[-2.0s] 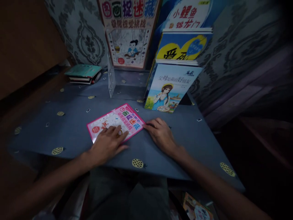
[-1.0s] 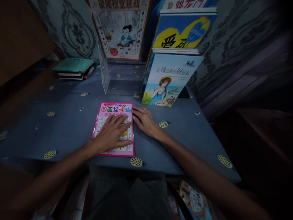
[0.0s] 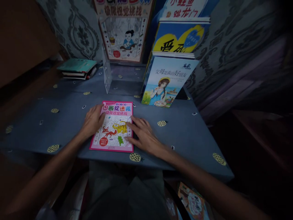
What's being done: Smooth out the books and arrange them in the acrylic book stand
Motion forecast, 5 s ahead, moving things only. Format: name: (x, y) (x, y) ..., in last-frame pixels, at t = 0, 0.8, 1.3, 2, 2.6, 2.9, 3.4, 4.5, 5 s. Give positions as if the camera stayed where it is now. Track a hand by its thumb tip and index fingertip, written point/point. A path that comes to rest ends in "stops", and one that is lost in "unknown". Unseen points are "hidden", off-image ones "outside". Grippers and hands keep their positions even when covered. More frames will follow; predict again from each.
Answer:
pink picture book with tiger and fox cover: (114, 125) (104, 128) (105, 122) (108, 122) (108, 122) (106, 122) (99, 120) (103, 112) (102, 114)
left hand: (105, 112)/(105, 105) (122, 133)/(123, 116) (128, 129)/(127, 124) (130, 126)/(127, 126) (129, 127)/(129, 127) (128, 130)/(128, 127) (93, 146)/(92, 126) (99, 137)/(100, 136) (96, 135)/(99, 135)
right hand: (125, 138)/(124, 124) (129, 130)/(123, 128) (138, 116)/(132, 113) (138, 118)/(131, 115) (138, 118)/(131, 115) (133, 127)/(128, 125) (128, 121)/(123, 118) (122, 116)/(117, 111) (117, 125)/(110, 121)

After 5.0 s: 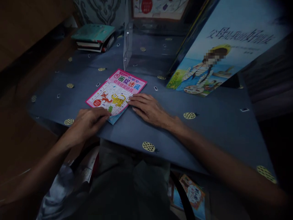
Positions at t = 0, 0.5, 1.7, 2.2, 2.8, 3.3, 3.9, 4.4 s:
pink picture book with tiger and fox cover: (117, 95) (116, 93) (121, 94) (136, 64) (140, 58) outside hidden hidden
left hand: (109, 116)/(112, 117) (107, 116)/(110, 118) (114, 75)/(111, 74) (111, 46)/(110, 47) (120, 47)/(119, 52) outside unknown
right hand: (132, 109)/(125, 104) (114, 132)/(108, 125) (135, 98)/(139, 84) (165, 71)/(163, 64) (165, 67)/(160, 68) outside unknown

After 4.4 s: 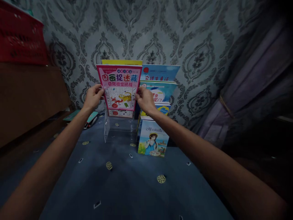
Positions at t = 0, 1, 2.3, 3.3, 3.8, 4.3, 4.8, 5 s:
pink picture book with tiger and fox cover: (120, 89) (121, 100) stops
left hand: (107, 89)/(106, 88) (107, 98)/(107, 99) (108, 98)/(107, 97) (109, 98)/(109, 98) (107, 97)/(108, 97) (109, 103)/(108, 96) stops

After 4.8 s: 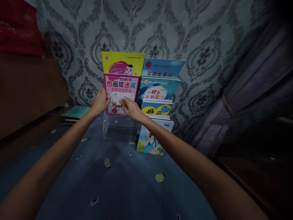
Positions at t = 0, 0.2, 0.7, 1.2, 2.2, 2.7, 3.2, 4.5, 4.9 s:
left hand: (109, 99)/(108, 93) (109, 99)/(108, 93) (107, 93)/(107, 92) (107, 94)/(106, 93) (113, 92)/(115, 77) (116, 91)/(121, 77) (116, 90)/(122, 77) (87, 118)/(84, 114) (89, 120)/(87, 116)
right hand: (125, 107)/(121, 101) (124, 108)/(121, 100) (124, 107)/(126, 96) (126, 104)/(132, 96) (125, 106)/(133, 97) (125, 109)/(134, 99) (123, 112)/(130, 98) (111, 161)/(105, 155) (109, 167)/(105, 164)

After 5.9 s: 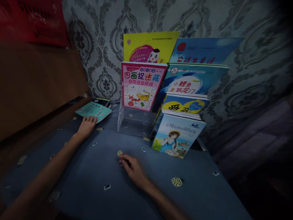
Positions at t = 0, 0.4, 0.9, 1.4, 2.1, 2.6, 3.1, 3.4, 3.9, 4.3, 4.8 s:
teal paperback book: (94, 111) (91, 125) (95, 151) (122, 185) (120, 196) (109, 214) (115, 193) (118, 184) (136, 192) (151, 197) (158, 202)
left hand: (93, 122)/(97, 118) (88, 140)/(94, 134) (104, 170)/(110, 162) (135, 196)/(140, 189) (112, 149)/(111, 146) (117, 154)/(116, 144) (123, 158)/(128, 150) (133, 184)/(131, 168) (133, 179)/(131, 172) (136, 179)/(131, 173) (137, 180)/(133, 174)
right hand: (122, 160)/(116, 158) (122, 160)/(116, 158) (125, 157)/(119, 154) (129, 161)/(123, 154) (138, 169)/(137, 161) outside/(123, 206) (105, 217)/(100, 207) (140, 167)/(136, 165) (146, 159)/(141, 158) (148, 161)/(144, 162) (148, 162)/(145, 163)

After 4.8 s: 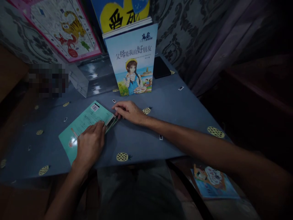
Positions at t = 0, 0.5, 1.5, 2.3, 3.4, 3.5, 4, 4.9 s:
teal paperback book: (87, 131) (87, 131) (86, 129) (84, 128) (81, 130) (81, 130) (81, 129) (85, 128)
left hand: (105, 127)/(105, 125) (104, 127)/(105, 126) (100, 140)/(99, 130) (94, 156)/(89, 143) (88, 152)/(91, 144) (88, 152)/(91, 144) (90, 155)/(91, 144) (70, 145)/(70, 137)
right hand: (114, 108)/(112, 111) (115, 105)/(112, 107) (111, 126)/(113, 124) (107, 113)/(103, 112) (97, 142)/(88, 147) (97, 143)/(87, 149) (99, 146)/(90, 153) (102, 136)/(95, 130)

